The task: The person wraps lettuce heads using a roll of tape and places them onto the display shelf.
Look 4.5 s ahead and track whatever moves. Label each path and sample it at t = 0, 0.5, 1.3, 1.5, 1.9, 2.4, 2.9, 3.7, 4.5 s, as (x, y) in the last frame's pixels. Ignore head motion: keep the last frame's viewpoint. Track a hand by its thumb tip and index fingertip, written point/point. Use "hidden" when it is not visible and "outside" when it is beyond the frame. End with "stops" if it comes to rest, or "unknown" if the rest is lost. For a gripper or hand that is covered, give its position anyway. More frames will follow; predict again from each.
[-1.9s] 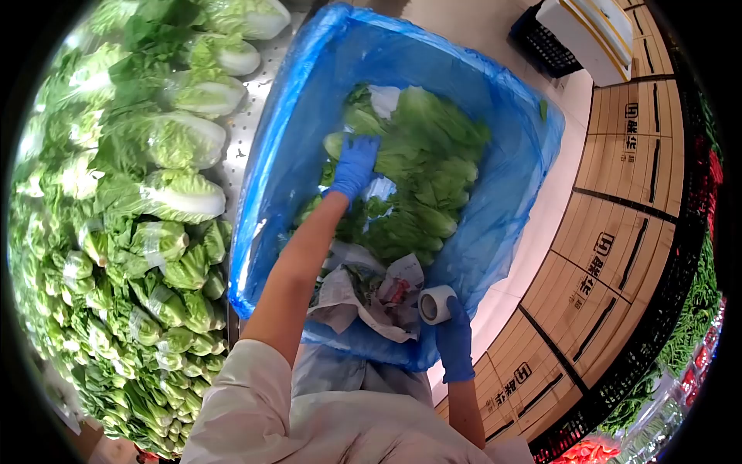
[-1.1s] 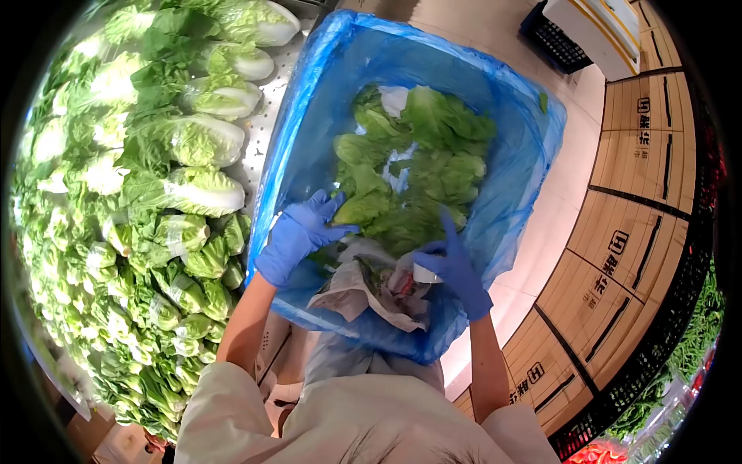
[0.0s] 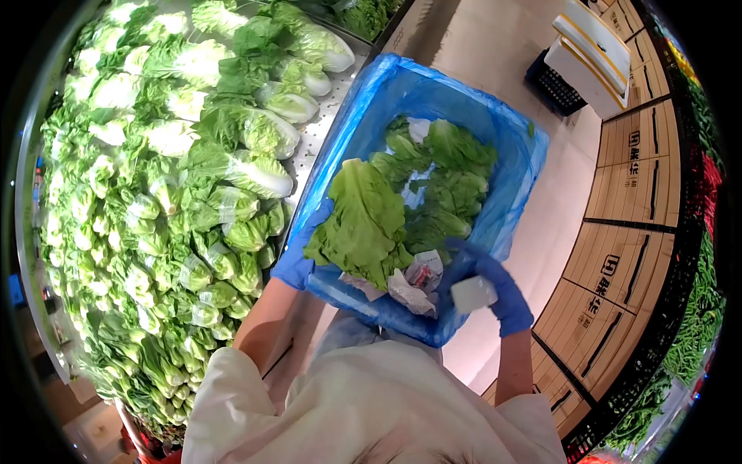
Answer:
roll of clear tape: (473, 293) (418, 273) (370, 285) (398, 250) (318, 258) (292, 287) (297, 287) (327, 295) (321, 276)
green lettuce head: (359, 220) (362, 252) (314, 265) (300, 286) (317, 342) (318, 353) (312, 348) (336, 349) (332, 333)
left hand: (328, 201)/(352, 194) (318, 225)/(356, 216) (313, 270)/(325, 238) (287, 310)/(299, 256) (323, 372)/(316, 297) (307, 361)/(311, 312) (306, 355)/(304, 314) (320, 361)/(336, 316) (327, 349)/(329, 302)
right hand: (477, 262)/(452, 245) (392, 248)/(389, 220) (356, 260)/(350, 234) (411, 226)/(392, 214) (333, 269)/(349, 207) (307, 281)/(290, 258) (310, 264)/(302, 252) (318, 254)/(322, 255) (341, 278)/(341, 267)

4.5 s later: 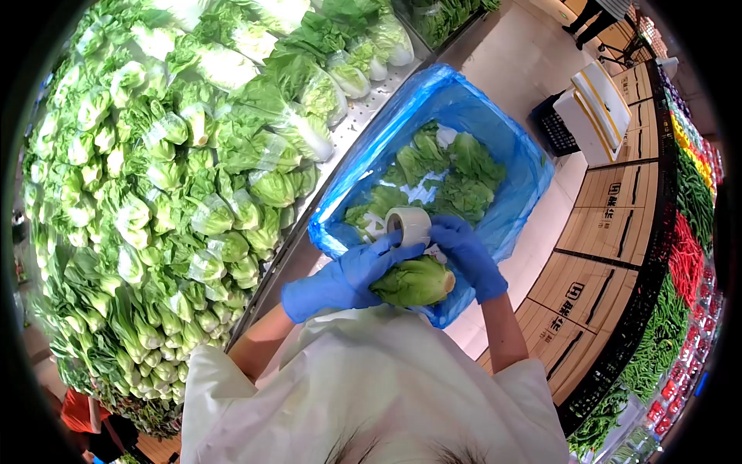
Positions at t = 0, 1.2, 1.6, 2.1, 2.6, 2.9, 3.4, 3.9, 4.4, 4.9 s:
roll of clear tape: (408, 227) (414, 242) (411, 237) (421, 243) (450, 272) (465, 289) (406, 245) (403, 226) (369, 214) (407, 265)
green lettuce head: (413, 282) (377, 230) (381, 229) (389, 233) (385, 259) (377, 262) (406, 301) (391, 283) (382, 280) (356, 249)
left hand: (396, 301)/(423, 249) (383, 252)/(365, 205) (391, 244)/(370, 203) (389, 234)/(362, 200) (375, 251)/(383, 234) (364, 256)/(382, 237) (403, 315)/(400, 266) (392, 295)/(392, 233) (380, 275)/(393, 242) (355, 241)/(360, 226)
right hand: (431, 231)/(419, 225) (407, 242)/(415, 232) (398, 241)/(414, 225) (410, 242)/(424, 239) (445, 266)/(447, 263) (453, 308)/(456, 298) (428, 260)/(411, 247) (428, 236)/(400, 224) (388, 212)/(368, 213) (414, 287)/(397, 265)

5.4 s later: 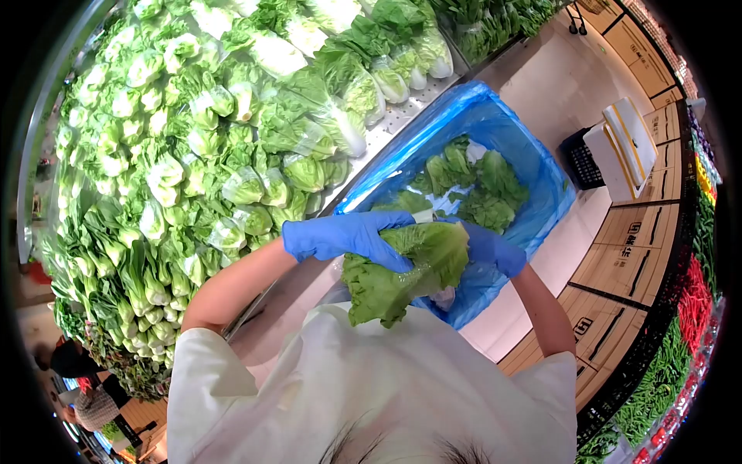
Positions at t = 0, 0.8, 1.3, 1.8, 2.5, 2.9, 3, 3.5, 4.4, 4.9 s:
roll of clear tape: (422, 217) (410, 187) (434, 269) (424, 200) (436, 250) (448, 250) (439, 250) (428, 228) (428, 221) (428, 217)
green lettuce head: (405, 267) (397, 263) (375, 223) (410, 274) (385, 230) (390, 248) (382, 245) (380, 255) (401, 234) (368, 259)
left hand: (407, 270)/(423, 233) (404, 265)/(425, 214) (369, 220)/(380, 186) (415, 294)/(417, 247) (386, 222)/(390, 207) (372, 247)/(395, 210) (385, 245)/(400, 214) (352, 229)/(382, 215) (367, 202)/(399, 193) (335, 204)/(369, 206)
right hand: (441, 252)/(428, 228) (438, 231)/(398, 194) (435, 306)/(421, 263) (442, 219)/(416, 205) (442, 273)/(430, 247) (437, 265)/(441, 243) (428, 266)/(431, 242) (432, 225)/(426, 209) (422, 210)/(413, 194) (415, 234)/(417, 201)

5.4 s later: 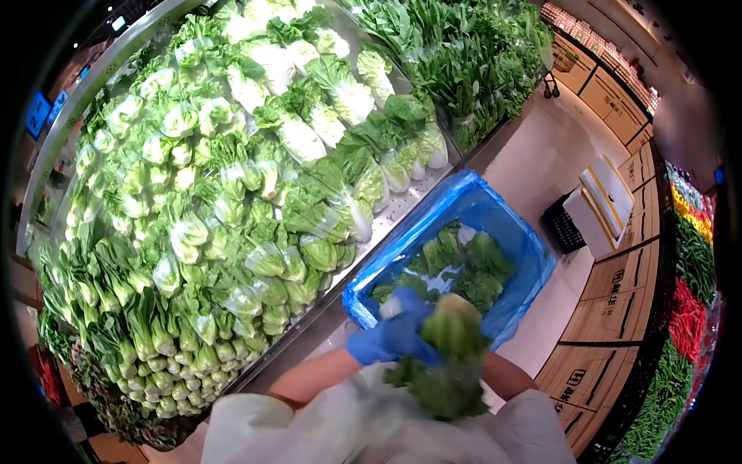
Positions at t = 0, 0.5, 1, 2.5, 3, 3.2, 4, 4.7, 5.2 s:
roll of clear tape: (393, 307) (520, 283) (407, 248) hidden (330, 226) (334, 228) (378, 262) (468, 348) (461, 340)
green lettuce head: (446, 354) (411, 307) (350, 298) (312, 225) (318, 228) (316, 227) (291, 232) hidden hidden
left hand: (443, 362)/(455, 313) (384, 297)/(418, 258) (308, 277)/(338, 268) (285, 246)/(305, 238) (296, 255)/(318, 235) (306, 256)/(320, 228) (320, 307)/(320, 297) (428, 273)/(426, 277) (440, 250)/(430, 248)
right hand: (416, 312)/(420, 297) (548, 260)/(512, 262) (422, 231)/(399, 238) (329, 242)/(311, 228) (328, 234)/(312, 219) (331, 235)/(316, 221) (383, 247)/(369, 251) (476, 345)/(473, 343) (465, 341)/(465, 340)

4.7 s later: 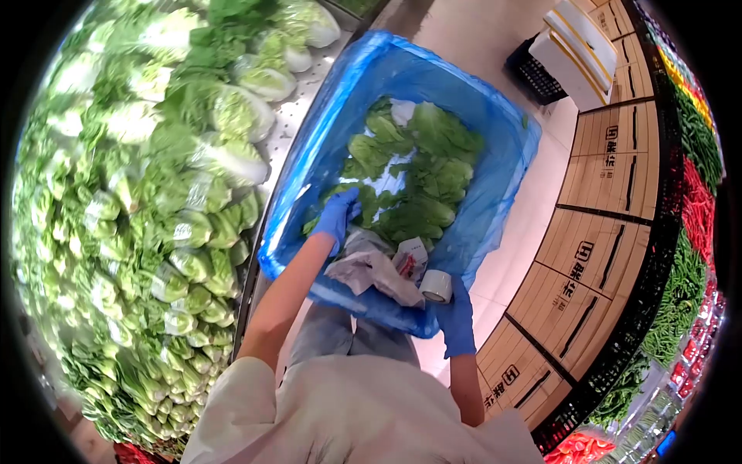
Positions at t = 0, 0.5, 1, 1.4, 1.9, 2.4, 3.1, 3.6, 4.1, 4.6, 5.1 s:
roll of clear tape: (436, 285) (427, 269) (429, 253) (426, 277) (444, 305) (433, 311) (431, 298) (429, 296) (429, 277) (439, 275) (486, 287)
green lettuce head: (368, 154) (373, 153) (388, 205) (425, 233) (464, 266) (458, 270) (451, 252) (444, 250) (433, 225) (437, 224) (455, 242)
large leafy lettuce head: (436, 130) (436, 130) (436, 130) (436, 130) (436, 130) (437, 130) (380, 208) stops
pale green lettuce head: (385, 124) (385, 124) (385, 124) (385, 124) (385, 124) (385, 124) (383, 120) (382, 154) (392, 173) (367, 171) (381, 200)
left hand: (356, 190)/(357, 195) (372, 145)/(359, 147) (388, 225)/(368, 193) (376, 198)/(384, 194) (418, 165)/(416, 158) (462, 156)/(471, 131) (391, 120)/(391, 127) (386, 166)/(370, 146) (396, 187)/(394, 161) (353, 151)/(359, 140) (371, 173)/(379, 165)
right hand: (444, 282)/(443, 274) (432, 270)/(433, 266) (432, 227)/(425, 219) (417, 262)/(422, 242) (455, 283)/(458, 272) (440, 298)/(452, 281) (426, 283)/(445, 260) (425, 277)/(438, 259) (426, 249)/(433, 238) (431, 248)/(439, 232) (464, 267)/(455, 242)

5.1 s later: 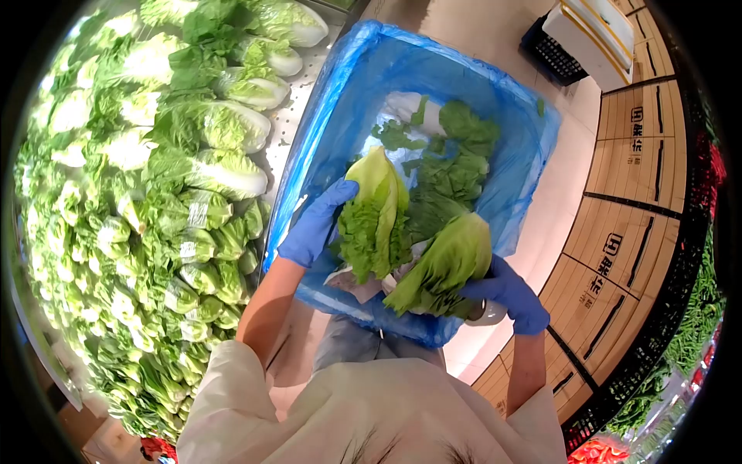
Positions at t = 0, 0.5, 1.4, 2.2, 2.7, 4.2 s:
roll of clear tape: (486, 311) (489, 319) (452, 362) (470, 365) hidden (357, 280)
green lettuce head: (444, 267) (422, 264) (376, 299) (416, 298) (369, 294) (354, 343)
pale green lettuce head: (373, 212) (370, 222) (330, 241) (295, 306) (337, 373) (302, 369)
left hand: (355, 187)/(369, 174) (363, 246)/(371, 185) (305, 296)/(308, 228) (267, 324)/(270, 255) (359, 381)/(285, 274) (312, 326)/(324, 303)
right hand: (460, 290)/(455, 257) (447, 293)/(443, 247) (391, 356)/(397, 270) (426, 343)/(439, 287) (379, 340)/(404, 263) (396, 275)/(365, 247)

